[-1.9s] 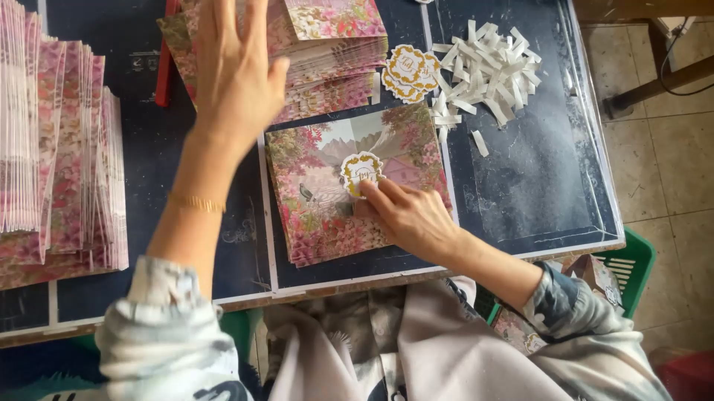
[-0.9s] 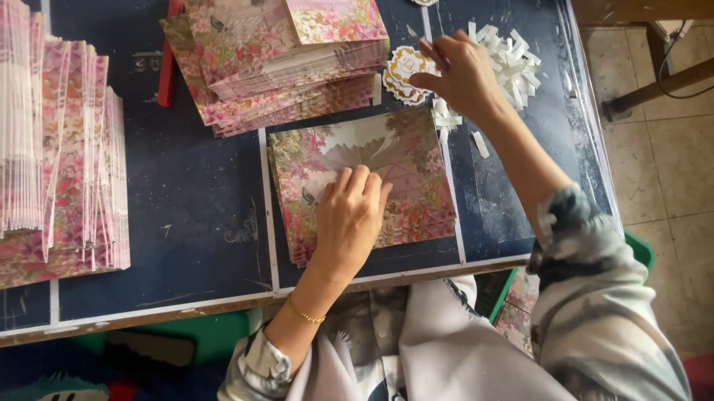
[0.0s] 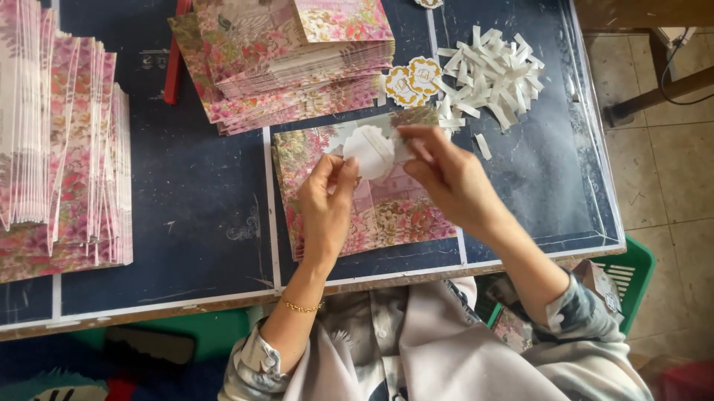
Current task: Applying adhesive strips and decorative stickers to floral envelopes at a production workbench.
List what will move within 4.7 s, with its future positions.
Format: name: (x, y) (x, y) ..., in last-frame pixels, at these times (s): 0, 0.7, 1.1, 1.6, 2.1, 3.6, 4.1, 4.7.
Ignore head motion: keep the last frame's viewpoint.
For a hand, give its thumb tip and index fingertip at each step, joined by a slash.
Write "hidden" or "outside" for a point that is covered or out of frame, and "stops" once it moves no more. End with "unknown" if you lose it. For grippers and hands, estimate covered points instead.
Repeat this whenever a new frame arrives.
floral gatefold envelope: (293, 25) (293, 25) (293, 25) (293, 25) (293, 25) (293, 25) (303, 26) (363, 180)
white and gold sticker: (368, 153) (363, 145) (365, 142) (366, 148) (373, 170) (368, 178) (366, 176) hidden
pink craft knife: (415, 145) hidden hidden (369, 170) (403, 154) (389, 158) (396, 173) (405, 195)
left hand: (354, 162)/(358, 181) (364, 171)/(365, 187) (362, 169)/(360, 187) (371, 170)/(373, 177) (340, 194)/(347, 144) (351, 194)/(351, 164) (301, 49)/outside (369, 212)/(365, 167)
right hand: (400, 172)/(398, 136) (460, 113)/(470, 75) (466, 101)/(465, 82) (369, 192)/(372, 164) (389, 173)/(397, 166) (382, 176)/(380, 165) (367, 197)/(372, 178) (409, 201)/(399, 187)

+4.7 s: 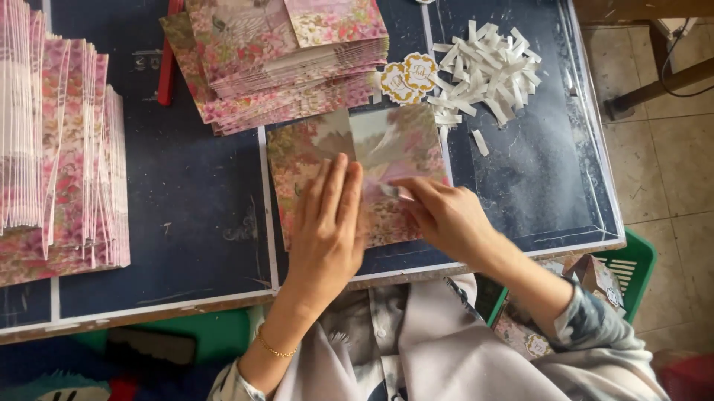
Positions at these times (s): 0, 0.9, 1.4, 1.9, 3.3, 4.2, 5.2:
floral gatefold envelope: (286, 26) (286, 26) (286, 26) (286, 26) (286, 26) (286, 26) (334, 92)
white and gold sticker: (419, 71) (421, 72) (367, 149) (367, 148) (362, 176) stops
pink craft knife: (399, 193) (429, 45) (405, 156) (378, 158) (391, 158) (380, 154) hidden
left hand: (363, 210)/(358, 165) (370, 184)/(362, 182) (356, 162)/(368, 181) (365, 172)/(363, 186) (339, 198)/(327, 142) (343, 194)/(336, 147) (303, 124)/(321, 68)
right hand: (404, 199)/(394, 185) (422, 83)/(438, 56) (390, 175)/(397, 144) (386, 175)/(366, 136) (378, 174)/(385, 165) (372, 176)/(370, 160) (364, 216)/(362, 183)

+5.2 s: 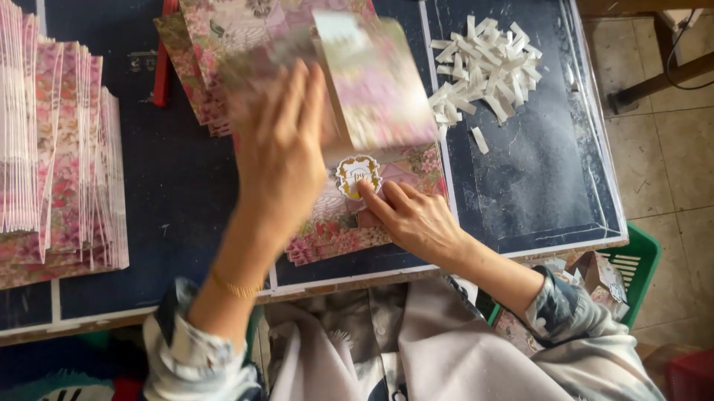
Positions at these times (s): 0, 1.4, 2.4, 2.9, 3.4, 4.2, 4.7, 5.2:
floral gatefold envelope: (329, 91) (353, 180) stops
white and gold sticker: hidden (404, 84) (360, 146) (371, 160) (350, 148) (332, 155) (338, 148) (336, 148)
white and gold sticker: hidden (409, 89) (366, 141) (367, 134) (400, 78) stops
pink craft knife: hidden (425, 57) (408, 133) (398, 111) (445, 31) hidden hidden hidden
left hand: (299, 124)/(316, 67) (367, 181)/(357, 180) (354, 167)/(352, 182) (363, 170)/(359, 189) (350, 167)/(344, 170) (349, 168)/(358, 166) (335, 164)/(353, 155) (334, 161)/(356, 168)
right hand: (362, 215)/(360, 182) (419, 81)/(428, 73) (377, 158)/(374, 118) (373, 133)/(381, 119) (422, 57)/(432, 33) (408, 126)/(385, 89) (472, 90)/(476, 56) (479, 89)/(468, 70)

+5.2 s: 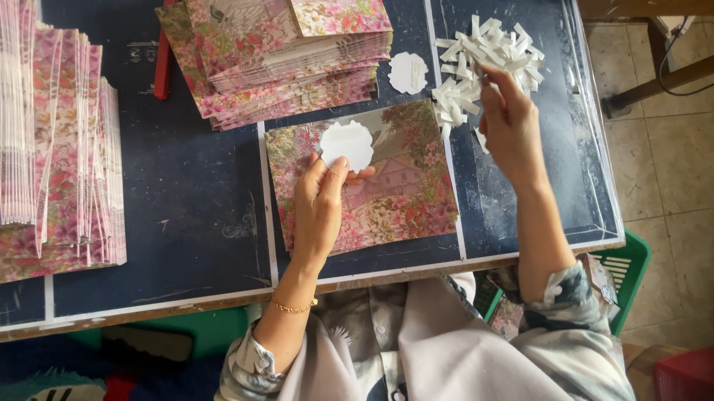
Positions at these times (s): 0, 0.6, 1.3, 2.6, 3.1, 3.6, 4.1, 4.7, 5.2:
floral gatefold envelope: (287, 20) (287, 20) (287, 20) (294, 23) (340, 107) (355, 169) stops
white and gold sticker: (346, 146) (373, 143) (361, 176) (363, 180) (363, 180) hidden hidden hidden hidden
white and gold sticker: (407, 72) (407, 72) (407, 72) (407, 72) (407, 72) (407, 72) (404, 75) (365, 150) (353, 144)
pink craft knife: hidden (405, 137) (387, 157) hidden hidden (397, 190) (422, 52) (374, 118) (367, 140)
left hand: (342, 159)/(363, 167) (346, 180)/(355, 148) (339, 186)/(328, 141) (293, 55)/outside (318, 142)/(315, 94) (391, 227)/(365, 169) (370, 169)/(361, 173) (358, 162)/(358, 162) (341, 160)/(351, 169)
right hand: (486, 90)/(475, 71) (389, 148)/(406, 155) (370, 174)/(380, 169) (360, 220)/(359, 198) (373, 214)/(374, 210) (402, 197)/(403, 191) (405, 89)/(434, 64) (368, 141)/(365, 109) (383, 165)/(348, 137)

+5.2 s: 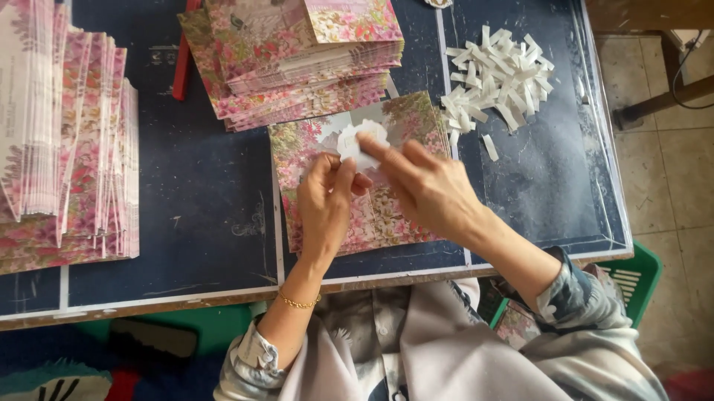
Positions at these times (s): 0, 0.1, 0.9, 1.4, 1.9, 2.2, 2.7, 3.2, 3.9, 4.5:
white and gold sticker: (363, 145) (367, 146) (364, 148) (377, 154) (374, 162) stops
pink craft knife: (376, 143) (375, 147) (365, 176) (411, 141) (401, 146) (395, 150) (393, 148) (412, 110) (440, 56) (441, 65)
left hand: (350, 161)/(359, 171) (351, 160)/(362, 172) (353, 169)/(361, 189) (353, 177)/(329, 138) (349, 179)/(334, 149) (356, 179)/(337, 149) (356, 180)/(347, 156) (368, 183)/(353, 163) (360, 183)/(352, 159) (294, 171)/(252, 137)
right hand: (392, 167)/(357, 139) (387, 180)/(351, 149) (377, 173)/(377, 166) (391, 156)/(418, 164) (387, 165)/(404, 166) (384, 166)/(391, 161) (383, 166)/(385, 152) (378, 158)/(376, 154) (430, 59)/(457, 17) (420, 204)/(455, 153)

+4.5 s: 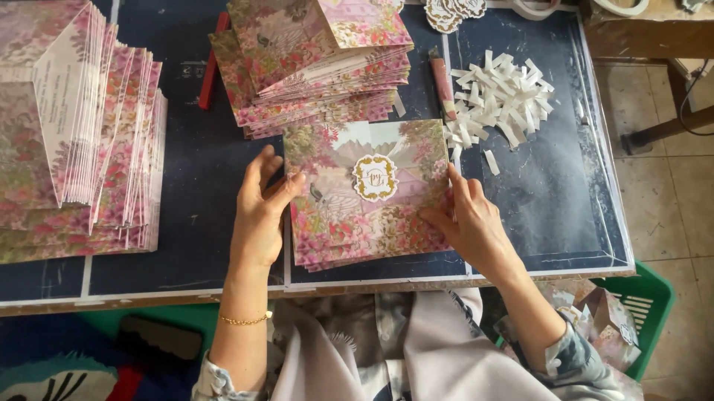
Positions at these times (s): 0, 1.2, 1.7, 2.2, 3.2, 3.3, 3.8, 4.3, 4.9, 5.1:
floral gatefold envelope: (370, 180) (384, 211) (373, 201) outside hidden hidden hidden hidden hidden hidden
stack of stickered floral envelopes: (371, 194) (384, 197) (371, 187) (1, 113) hidden hidden hidden hidden hidden hidden
white and gold sticker: (375, 177) (383, 214) (375, 206) hidden hidden hidden hidden hidden hidden hidden
bunch of white backing strips: (501, 96) (501, 96) (501, 96) (501, 96) (494, 89) (498, 91) (484, 78) (484, 87) (658, 43) (615, 68)
stack of unsealed floral envelopes: (314, 65) (314, 65) (314, 65) (314, 65) (314, 65) (314, 65) (314, 65) (339, 27) (321, 99) (320, 137)
left hand: (302, 177)/(267, 145) (340, 234)/(306, 195) (336, 229)/(320, 208) outside (56, 217)/(89, 228) (124, 191)/(133, 209) (412, 155)/(439, 144) outside (303, 86)/(280, 58) (300, 127)/(280, 91)
right hand: (421, 214)/(455, 166) (423, 220)/(429, 188) (413, 220)/(427, 190) (419, 208)/(418, 191) (493, 118)/(519, 53) (494, 147)/(524, 69) (453, 109)/(451, 64) (473, 73)/(485, 77) (663, 23)/(656, 50) (631, 46)/(619, 58)

